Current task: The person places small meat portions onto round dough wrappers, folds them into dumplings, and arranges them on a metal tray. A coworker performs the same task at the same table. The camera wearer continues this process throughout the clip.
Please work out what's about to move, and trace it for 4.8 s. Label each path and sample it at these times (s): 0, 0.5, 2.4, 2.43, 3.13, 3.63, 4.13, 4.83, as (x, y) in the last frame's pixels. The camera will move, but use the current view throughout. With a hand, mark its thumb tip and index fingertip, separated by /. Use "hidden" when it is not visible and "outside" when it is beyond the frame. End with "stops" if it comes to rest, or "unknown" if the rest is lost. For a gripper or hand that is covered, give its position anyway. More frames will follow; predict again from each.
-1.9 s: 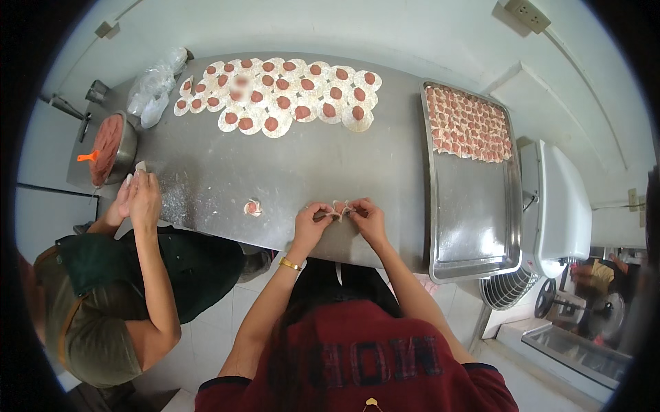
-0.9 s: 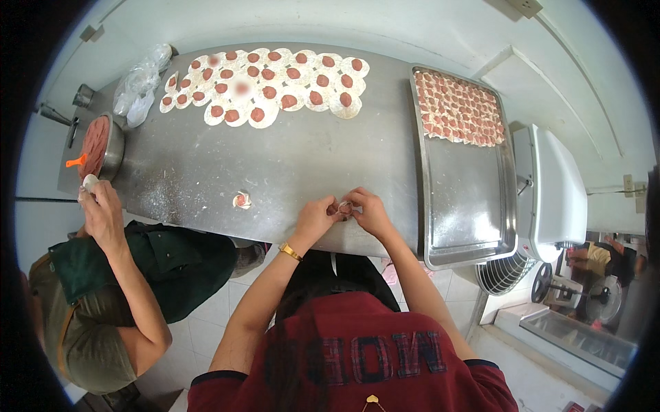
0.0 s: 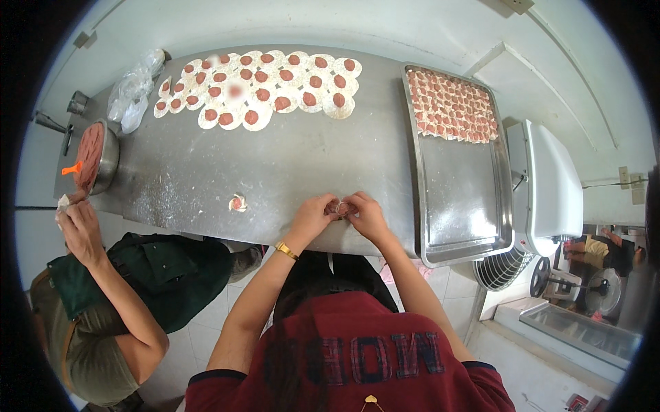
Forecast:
open-topped meat dumpling: (341, 208) (341, 206) (490, 143) stops
open-topped meat dumpling: (237, 203) (237, 203) (237, 203) (237, 203) (237, 203) (237, 203) (237, 206) (480, 177)
left hand: (340, 212)/(334, 203) (339, 213)/(335, 203) (288, 213)/(287, 206) (288, 213)/(287, 205) (259, 148)/(252, 145) (212, 162)/(214, 155) (228, 217)/(233, 207) (309, 195)/(314, 189)
right hand: (352, 213)/(345, 202) (348, 210)/(343, 196) (478, 148)/(484, 144) (478, 149)/(484, 144) (471, 204)/(477, 194) (419, 223)/(421, 208) (244, 220)/(238, 201) (470, 178)/(474, 175)

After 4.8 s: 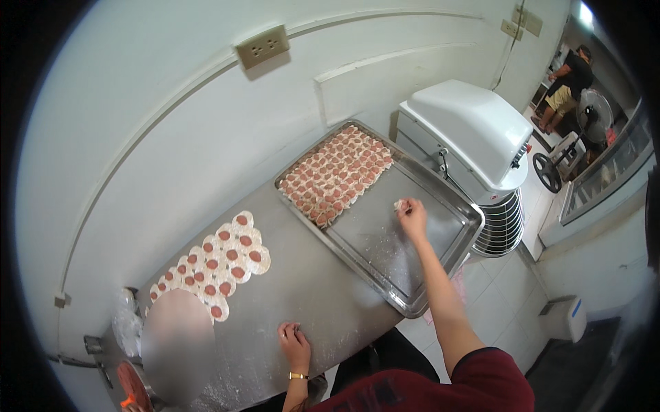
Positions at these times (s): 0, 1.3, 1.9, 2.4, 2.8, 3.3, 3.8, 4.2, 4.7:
open-topped meat dumpling: (400, 206) (395, 159) (395, 160) (394, 160) (395, 159) (400, 171) (383, 185) (383, 182) (395, 164)
right hand: (399, 209)/(400, 202) (396, 167)/(400, 157) (402, 166)/(402, 162) (398, 166)/(400, 161) (398, 165)/(400, 160) (400, 173)/(401, 171) (383, 188)/(380, 184) (384, 186)/(383, 182) (394, 169)/(395, 165)

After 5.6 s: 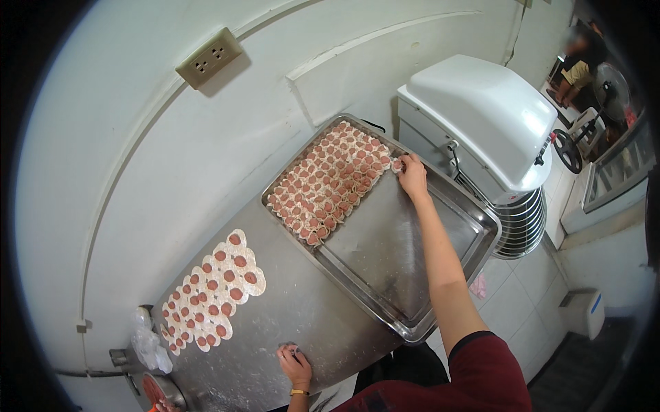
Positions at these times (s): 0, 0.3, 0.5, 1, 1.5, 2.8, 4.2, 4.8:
left hand: (297, 352)/(293, 349) (297, 352)/(293, 349) (297, 352)/(294, 349) (298, 354)/(295, 349) (301, 354)/(297, 349) (299, 352)/(296, 347) (307, 391)/(307, 388) (310, 390)/(310, 387)
right hand: (401, 169)/(400, 159) (401, 168)/(404, 161) (401, 165)/(407, 161) (398, 164)/(402, 154) (406, 163)/(408, 159) (403, 166)/(402, 161) (352, 220)/(345, 214) (371, 203)/(366, 197)

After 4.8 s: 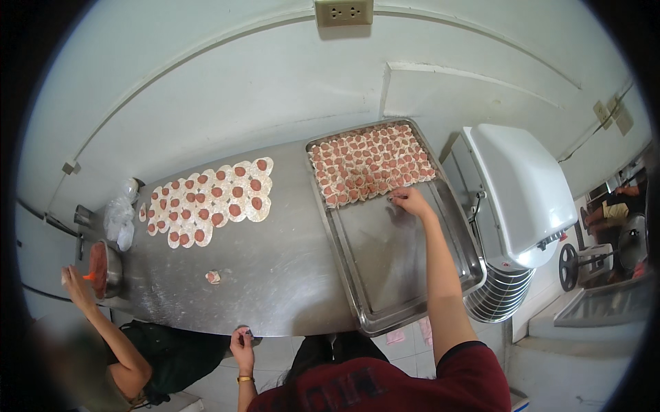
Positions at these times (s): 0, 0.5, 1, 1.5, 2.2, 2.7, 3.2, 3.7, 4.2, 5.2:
open-topped meat dumpling: (212, 277) (212, 277) (212, 277) (212, 277) (212, 277) (212, 277) (212, 277) (212, 277) (216, 277) (343, 215)
round dough wrapper with meat filling: (202, 235) (202, 235) (202, 235) (202, 235) (202, 235) (202, 235) (202, 235) (202, 235) (202, 235) (196, 279)
left hand: (246, 333)/(247, 331) (268, 308)/(267, 308) (276, 301)/(273, 301) (276, 301)/(273, 301) (276, 299)/(273, 301) (276, 300)/(273, 300) (276, 300)/(274, 300) (228, 301)/(222, 295) (189, 261)/(186, 260) (192, 286)/(196, 277)
right hand: (392, 202)/(390, 195) (392, 215)/(388, 209) (345, 224)/(338, 210) (361, 218)/(357, 210) (383, 204)/(382, 196) (402, 199)/(401, 191) (422, 193)/(424, 185) (321, 250)/(315, 238) (231, 289)/(228, 271) (348, 221)/(351, 209)

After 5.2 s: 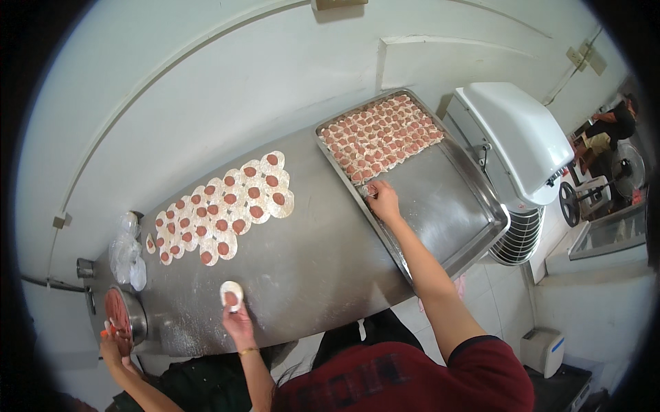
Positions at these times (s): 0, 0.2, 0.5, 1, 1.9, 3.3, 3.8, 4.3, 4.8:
round dough wrapper with meat filling: (231, 296) (271, 302) (293, 300) (297, 303) (322, 283) (325, 289) (333, 293) stops
left hand: (226, 305)/(227, 294) (261, 311)/(263, 301) (282, 310)/(282, 302) (286, 311)/(286, 303) (304, 289)/(308, 278) (322, 295)/(315, 289) (332, 303)/(324, 285) (333, 299)/(326, 286) (335, 298)/(329, 291)
right hand: (371, 197)/(372, 184) (365, 193)/(367, 182) (365, 193)/(367, 184) (365, 192)/(366, 181) (330, 271)/(326, 268) (341, 289)/(336, 281) (348, 296)/(339, 282) (344, 289)/(336, 281) (348, 290)/(336, 283)

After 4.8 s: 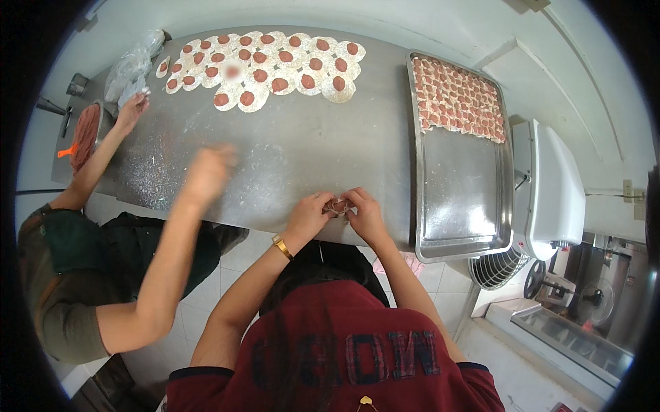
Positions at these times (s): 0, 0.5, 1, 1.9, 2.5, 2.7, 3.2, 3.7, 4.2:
round dough wrapper with meat filling: (338, 206) (339, 208) (339, 207) (339, 205) (338, 206) (338, 202) (437, 152) (427, 132) (430, 130)
left hand: (333, 211)/(332, 200) (335, 213)/(329, 204) (337, 214)/(333, 204) (337, 212)/(334, 202) (336, 210)/(334, 200) (324, 209)/(321, 197) (285, 208)/(282, 206) stops
right hand: (349, 209)/(344, 197) (352, 214)/(346, 201) (348, 213)/(341, 198) (346, 209)/(341, 198) (345, 209)/(341, 196) (344, 212)/(340, 196) (433, 156)/(441, 144) (426, 139)/(434, 129) (429, 135)/(437, 126)

